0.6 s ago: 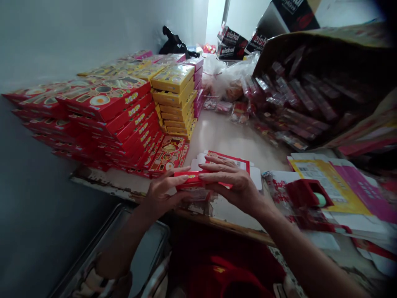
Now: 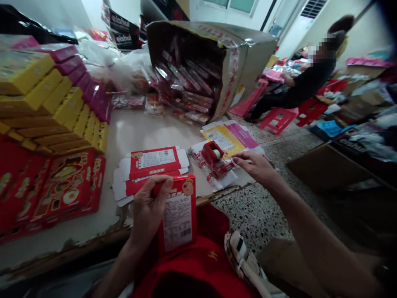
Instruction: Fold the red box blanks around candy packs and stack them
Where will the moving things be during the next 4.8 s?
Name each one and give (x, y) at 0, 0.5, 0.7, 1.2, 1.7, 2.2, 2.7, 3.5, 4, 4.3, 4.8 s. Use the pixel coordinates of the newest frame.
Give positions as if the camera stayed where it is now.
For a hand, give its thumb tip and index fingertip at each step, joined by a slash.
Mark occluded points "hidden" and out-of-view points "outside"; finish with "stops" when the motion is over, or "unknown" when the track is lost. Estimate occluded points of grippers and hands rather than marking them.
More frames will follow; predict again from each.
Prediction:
folded red candy box: (177, 214) (191, 216) (194, 216) (199, 220) (196, 229) (87, 184) (52, 180) stops
red box blank with white flaps: (154, 161) (154, 161) (154, 161) (154, 161) (154, 161) (154, 161) (154, 161) (163, 179) (169, 193) (163, 190) (176, 204)
left hand: (167, 182)/(167, 182) (192, 182)/(190, 187) (196, 182)/(193, 187) (205, 178)/(204, 189) (211, 212)/(200, 198) (41, 225)/(43, 208) (144, 183)/(142, 163) (168, 178)/(166, 177) (174, 195)/(178, 182) (173, 172)/(167, 173) (159, 178)/(140, 169)
right hand: (233, 158)/(231, 158) (233, 163)/(235, 166) (235, 173)/(236, 178) (230, 187)/(232, 190) (206, 201)/(203, 191) (185, 195)/(190, 196) (176, 185)/(180, 185) (178, 176)/(184, 171) (177, 197)/(173, 193) (178, 183)/(182, 172) (176, 181)/(175, 157)

